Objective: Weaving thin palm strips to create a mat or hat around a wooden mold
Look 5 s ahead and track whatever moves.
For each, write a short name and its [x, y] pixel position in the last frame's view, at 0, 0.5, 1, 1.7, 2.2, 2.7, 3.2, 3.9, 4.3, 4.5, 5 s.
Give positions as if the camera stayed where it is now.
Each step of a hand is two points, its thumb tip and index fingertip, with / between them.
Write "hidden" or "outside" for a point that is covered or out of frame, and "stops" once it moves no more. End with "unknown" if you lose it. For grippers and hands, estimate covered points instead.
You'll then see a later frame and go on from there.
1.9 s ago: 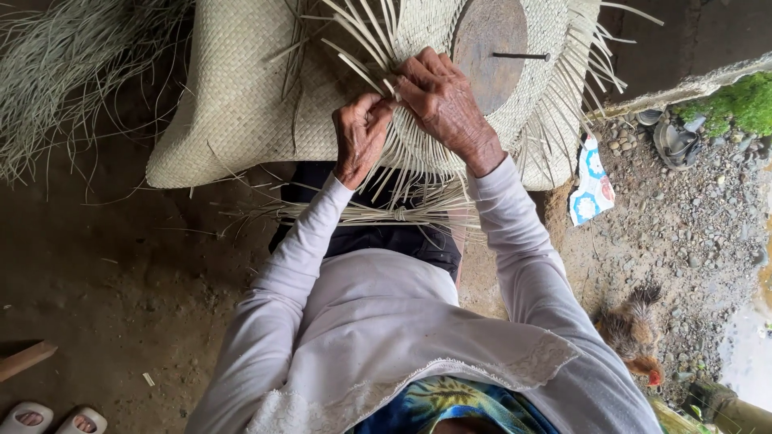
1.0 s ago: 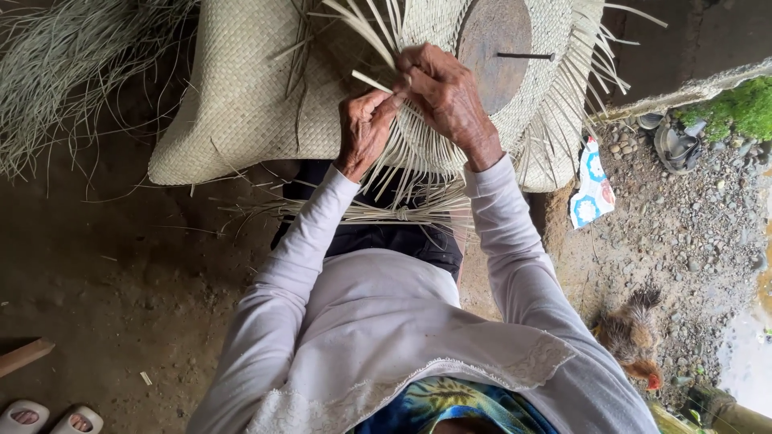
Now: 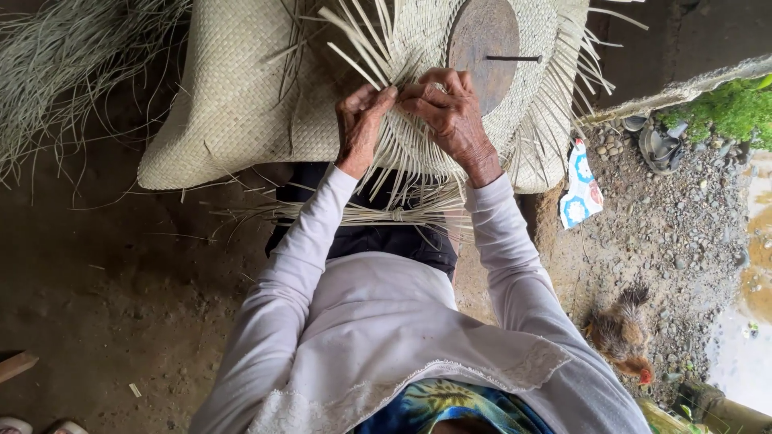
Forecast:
loose palm strips of the woven hat brim: [379, 60] [372, 60] [378, 65] [381, 69] [371, 61] [374, 60] [378, 60] [375, 56] [364, 62] [367, 73] [377, 67]
left hand: [393, 89]/[396, 86] [391, 97]/[385, 96] [372, 93]/[364, 111] [391, 104]/[388, 100] [384, 97]/[381, 112] [388, 98]/[387, 102] [387, 89]/[389, 97] [385, 85]/[381, 102] [396, 85]/[387, 78] [392, 90]/[385, 83] [390, 95]/[374, 89]
right hand: [412, 97]/[400, 93] [395, 100]/[394, 112] [380, 119]/[394, 105] [390, 94]/[407, 95] [383, 82]/[380, 75] [387, 90]/[385, 89] [390, 75]/[389, 80] [392, 81]/[392, 82] [467, 104]/[457, 103] [386, 81]/[381, 73] [385, 106]/[390, 100]

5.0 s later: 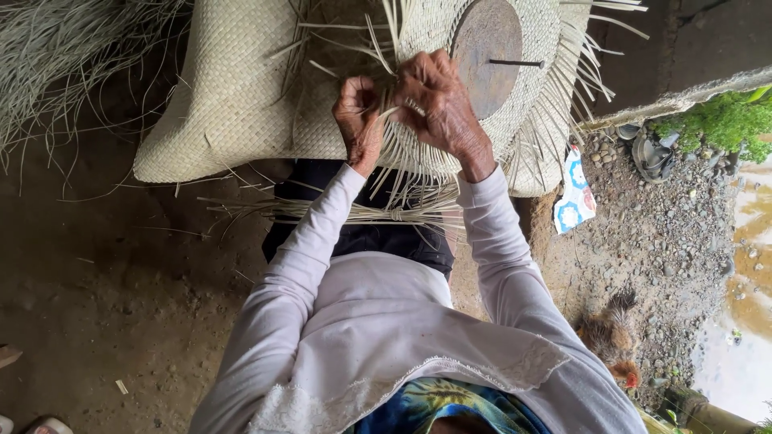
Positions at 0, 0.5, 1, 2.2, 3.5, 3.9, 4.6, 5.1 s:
loose palm strips of the woven hat brim: [384, 65] [384, 64] [383, 61] [384, 54] [384, 48] [384, 51] [375, 72] [388, 52]
left hand: [395, 94]/[379, 88] [389, 87]/[374, 103] [387, 91]/[384, 94] [387, 89]/[392, 92] [396, 80]/[394, 87] [396, 75]/[398, 83] [393, 86]/[391, 79] [390, 76]/[386, 90]
right hand: [391, 104]/[396, 99] [381, 128]/[383, 99] [394, 90]/[407, 101] [390, 88]/[388, 88] [385, 65]/[395, 48] [400, 80]/[403, 81] [403, 71]/[386, 67] [379, 119]/[386, 108]

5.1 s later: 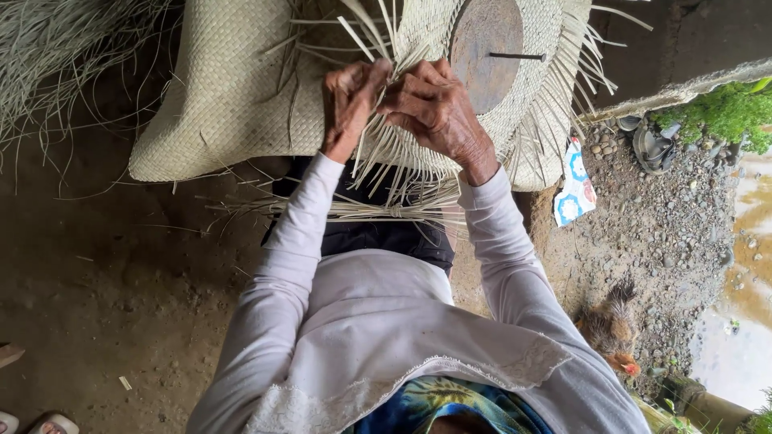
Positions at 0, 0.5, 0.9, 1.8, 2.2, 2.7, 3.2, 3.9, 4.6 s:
left hand: [388, 73]/[384, 87] [393, 72]/[376, 91] [382, 81]/[379, 93] [389, 79]/[382, 94] [388, 73]/[382, 90] [388, 73]/[389, 75] [392, 65]/[392, 70] [391, 61]/[377, 91] [383, 72]/[383, 75]
right hand: [377, 117]/[385, 106] [381, 90]/[403, 89] [401, 60]/[412, 48] [384, 68]/[384, 71] [387, 54]/[389, 49] [405, 43]/[394, 52] [400, 69]/[403, 73] [379, 103]/[382, 91] [397, 62]/[407, 70]

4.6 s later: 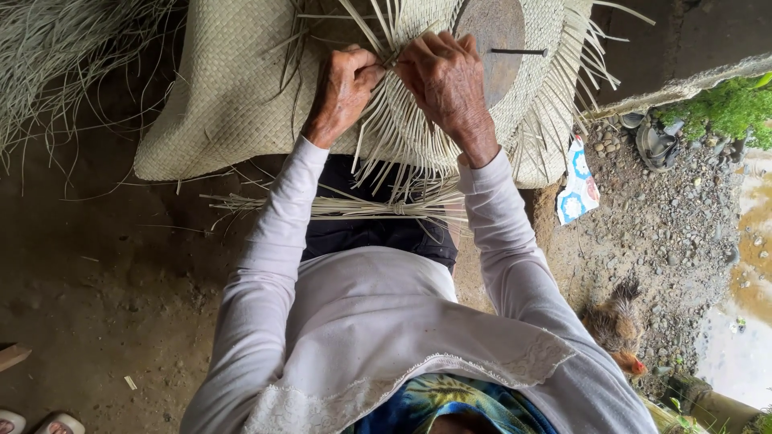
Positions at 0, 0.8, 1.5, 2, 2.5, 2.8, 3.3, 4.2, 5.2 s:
loose palm strips of the woven hat brim: [386, 41] [385, 42] [386, 42] [377, 26] [381, 32] [383, 44] [395, 39] stops
left hand: [385, 68]/[386, 72] [387, 67]/[388, 66] [394, 63]/[397, 58] [395, 57]/[392, 68] [397, 60]/[393, 58] [396, 66]/[390, 67] [387, 48]/[371, 61] [380, 54]/[363, 73] [386, 59]/[381, 72]
right hand: [399, 58]/[410, 66] [396, 62]/[390, 65] [405, 41]/[398, 45] [397, 29]/[396, 34] [402, 61]/[401, 60] [395, 52]/[391, 44] [381, 95]/[385, 86] [376, 81]/[400, 78] [389, 76]/[403, 68]

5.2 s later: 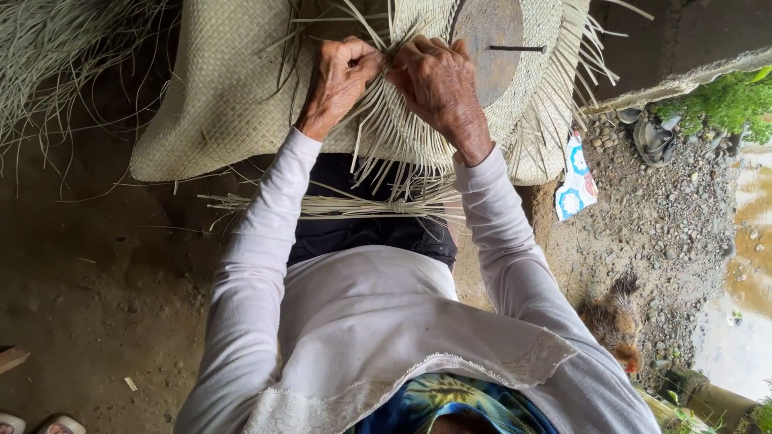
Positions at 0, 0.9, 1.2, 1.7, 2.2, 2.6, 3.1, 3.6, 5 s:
loose palm strips of the woven hat brim: [386, 39] [382, 25] [386, 24] [381, 23] [382, 19] [373, 21] [372, 21] [391, 24] [387, 20]
left hand: [382, 56]/[377, 70] [384, 55]/[378, 71] [392, 53]/[389, 52] [387, 54]/[384, 65] [395, 50]/[394, 57] [398, 45]/[396, 57] [393, 47]/[387, 34] [389, 39]/[378, 62] [389, 50]/[390, 55]
right hand: [386, 74]/[400, 66] [388, 40]/[392, 39] [394, 43]/[387, 51] [396, 34]/[396, 38] [397, 19]/[396, 29] [391, 42]/[396, 37] [399, 41]/[393, 31] [375, 83]/[376, 71] [386, 47]/[400, 28]

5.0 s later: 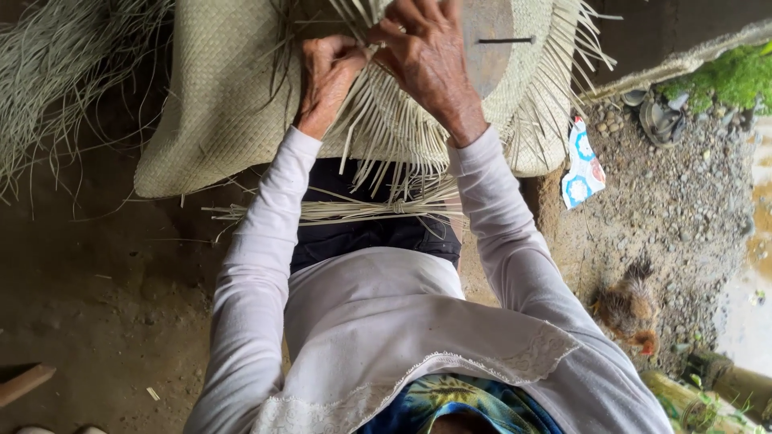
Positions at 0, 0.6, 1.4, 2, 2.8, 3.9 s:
left hand: [369, 54]/[371, 58] [361, 46]/[360, 64] [367, 49]/[362, 63] [377, 43]/[373, 59] [375, 42]/[374, 37] [369, 45]/[349, 57]
right hand: [365, 52]/[377, 32] [378, 44]/[376, 51] [370, 21]/[380, 24] [385, 21]/[376, 27] [376, 32]/[381, 26] [359, 70]/[371, 62]

